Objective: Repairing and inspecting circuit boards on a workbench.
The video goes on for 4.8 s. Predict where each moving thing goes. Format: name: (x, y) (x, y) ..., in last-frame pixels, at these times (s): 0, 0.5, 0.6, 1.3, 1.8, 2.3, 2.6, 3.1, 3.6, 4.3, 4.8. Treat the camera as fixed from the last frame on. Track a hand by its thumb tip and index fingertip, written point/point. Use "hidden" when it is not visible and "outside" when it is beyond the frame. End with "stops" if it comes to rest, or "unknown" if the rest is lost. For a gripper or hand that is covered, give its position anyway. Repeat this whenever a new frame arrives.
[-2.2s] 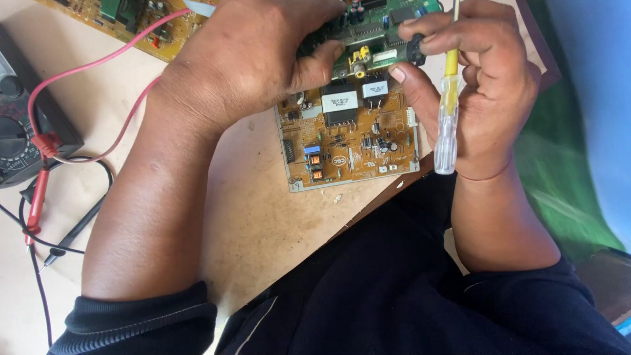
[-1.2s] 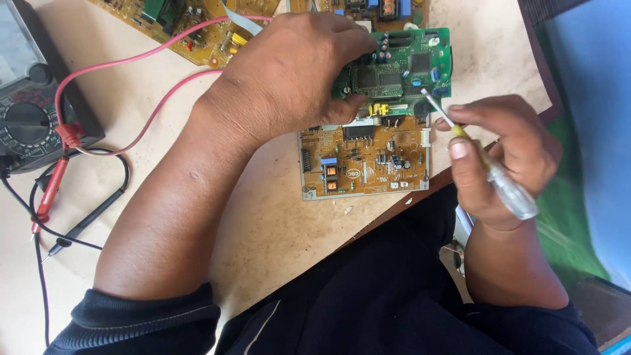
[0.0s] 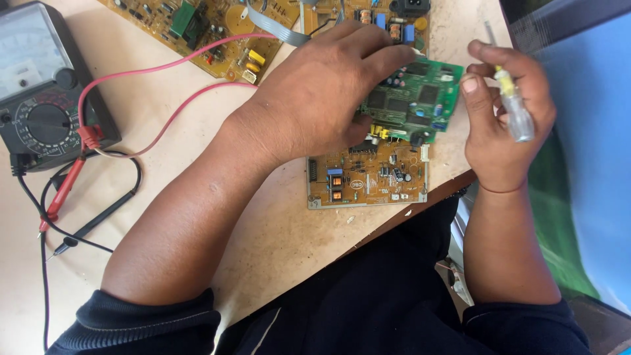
large green circuit board: (380, 91) (400, 86) (398, 86) (388, 87) (386, 80) (392, 79) stops
clear and yellow tester screwdriver: (507, 87) (510, 149) (505, 153) (488, 166) (501, 150) (494, 104) (490, 98) (483, 88) (473, 84) (484, 88) (499, 76)
left hand: (351, 114)/(406, 44) (362, 93)/(405, 24) (363, 93)/(386, 36) (375, 124)/(383, 48) (377, 116)/(375, 57) (392, 112)/(373, 58) (389, 112)/(375, 56) (388, 112)/(373, 55) (394, 117)/(372, 58) (394, 113)/(372, 62) (393, 116)/(375, 63)
right hand: (463, 76)/(488, 52) (460, 153)/(494, 136) (454, 156)/(491, 139) (430, 161)/(467, 147) (458, 131)/(471, 121) (473, 95)/(476, 94) (491, 87)/(495, 80) (510, 80)/(488, 75) (485, 74)/(480, 72) (483, 79)/(507, 74) (505, 64)/(531, 59)

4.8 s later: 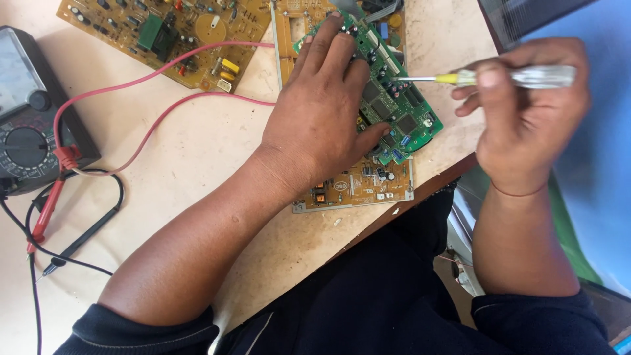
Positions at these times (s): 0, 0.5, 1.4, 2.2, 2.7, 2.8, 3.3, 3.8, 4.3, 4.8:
clear and yellow tester screwdriver: (483, 78) (454, 47) (442, 49) (449, 50) (450, 50) (450, 51) (448, 51) (447, 46) (441, 50) (446, 50)
right hand: (488, 66)/(513, 60) (456, 34)/(469, 33) (454, 34)/(448, 36) (455, 38)/(459, 40) (452, 40)/(470, 36) (449, 42)/(472, 36) (459, 36)/(457, 35) (445, 35)/(469, 29) (455, 30)/(444, 33) (450, 33)/(472, 35)

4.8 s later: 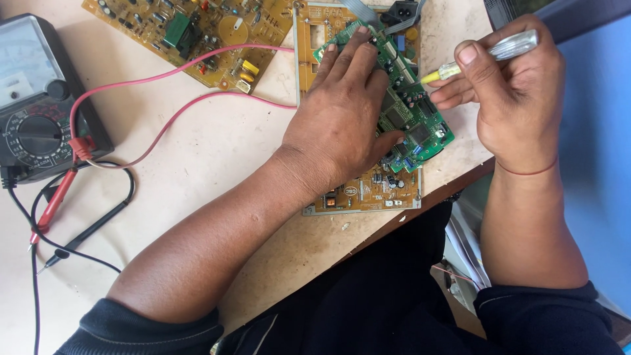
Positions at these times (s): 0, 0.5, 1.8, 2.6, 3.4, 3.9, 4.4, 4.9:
large green circuit board: (392, 95) (390, 98) (395, 128) stops
clear and yellow tester screwdriver: (461, 66) (493, 65) (483, 95) (489, 104) (488, 120) (494, 123) (495, 129) (494, 136)
small green chip module board: (394, 111) (394, 111) (425, 66) (425, 71) (421, 84) (421, 92) (422, 95) (422, 97)
left hand: (395, 129)/(375, 77) (389, 132)/(374, 75) (391, 86)/(413, 41) (394, 77)/(413, 40) (394, 87)/(414, 55) (397, 100)/(414, 65) (396, 96)/(410, 70) (396, 96)/(411, 72)
right hand: (467, 50)/(487, 54) (518, 46)/(522, 40) (452, 69)/(442, 58) (447, 92)/(446, 50) (444, 108)/(448, 64) (446, 111)/(455, 78) (444, 119)/(451, 80) (439, 132)/(451, 84)

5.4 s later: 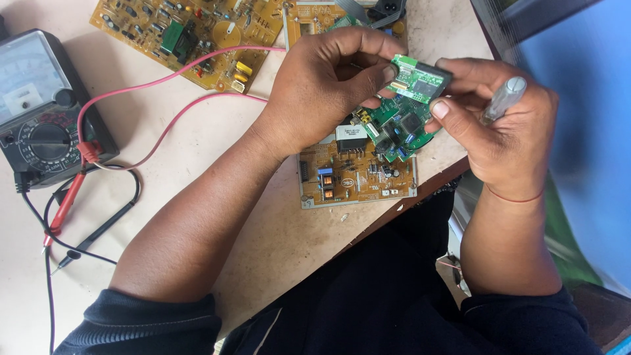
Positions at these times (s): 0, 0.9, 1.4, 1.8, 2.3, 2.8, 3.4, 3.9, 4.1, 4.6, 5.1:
large green circuit board: (389, 106) (389, 106) (389, 106) (389, 106) (389, 106) (389, 106) (389, 106) (369, 93) (368, 91) (373, 83) (380, 83)
clear and yellow tester screwdriver: (492, 113) (488, 123) (482, 124) (475, 124) (468, 125) (479, 118) (466, 127) (473, 125) (461, 124) (426, 123) (427, 126)
small green chip module board: (418, 80) (420, 83) (416, 88) (410, 93) (410, 85) (423, 79) (406, 86) (429, 76) (404, 85) (377, 97) (378, 98)
left hand: (390, 77)/(398, 58) (391, 86)/(403, 52) (389, 84)/(399, 52) (388, 77)/(396, 54) (398, 89)/(411, 48) (398, 85)/(417, 50) (392, 93)/(403, 47) (349, 79)/(373, 46) (346, 82)/(376, 42) (351, 88)/(374, 64) (349, 86)/(368, 72)
right hand: (436, 110)/(447, 66) (427, 113)/(465, 59) (424, 116)/(455, 75) (412, 123)/(446, 82) (406, 127)/(435, 107) (419, 114)/(446, 99) (408, 126)/(427, 86) (463, 105)/(444, 84) (407, 119)/(420, 85) (381, 125)/(392, 98) (385, 124)/(393, 97)

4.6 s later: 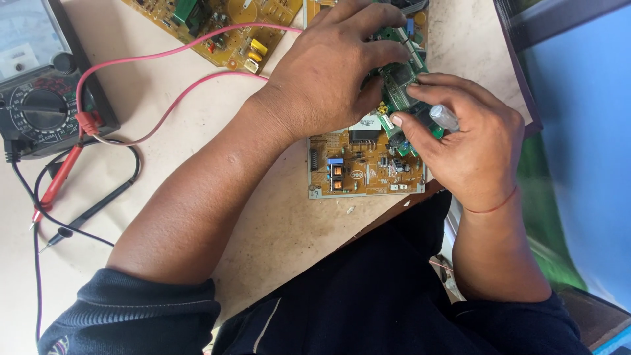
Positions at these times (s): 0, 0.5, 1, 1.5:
large green circuit board: (397, 75) (401, 76) (400, 87) (401, 90)
clear and yellow tester screwdriver: (446, 120) (446, 123) (460, 124) (486, 140)
small green chip module board: (398, 91) (399, 92) (406, 102) (406, 102)
left hand: (373, 79)/(399, 57) (372, 77)/(392, 64) (375, 101)/(407, 69) (363, 133)/(393, 99)
right hand: (400, 119)/(415, 92) (403, 119)/(415, 91) (426, 119)/(437, 82) (434, 161)/(458, 107)

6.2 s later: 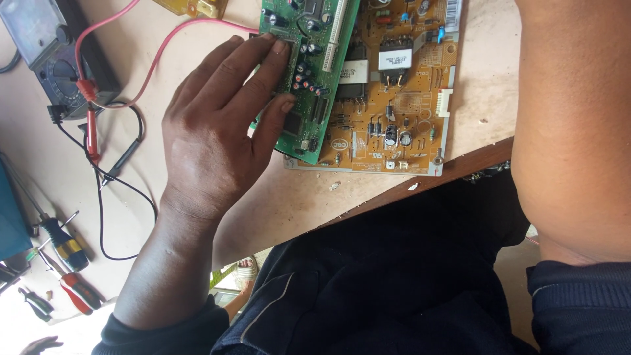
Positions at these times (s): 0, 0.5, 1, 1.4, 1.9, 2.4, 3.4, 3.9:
large green circuit board: (308, 57) (292, 62) (273, 76) (239, 97) (244, 69) (252, 64) (291, 68) (263, 103)
clear and yellow tester screwdriver: hidden hidden hidden (340, 49) (327, 60) (338, 54) (412, 20) (470, 148)
small green chip module board: (284, 67) (284, 67) (268, 57) (250, 67) (261, 34) (267, 27) hidden hidden
left hand: (288, 94)/(282, 48) (338, 185)/(265, 52) (255, 184)/(225, 55) (228, 192)/(191, 91) (236, 125)/(202, 66) (244, 124)/(192, 66) (220, 117)/(204, 61) (246, 125)/(234, 78)

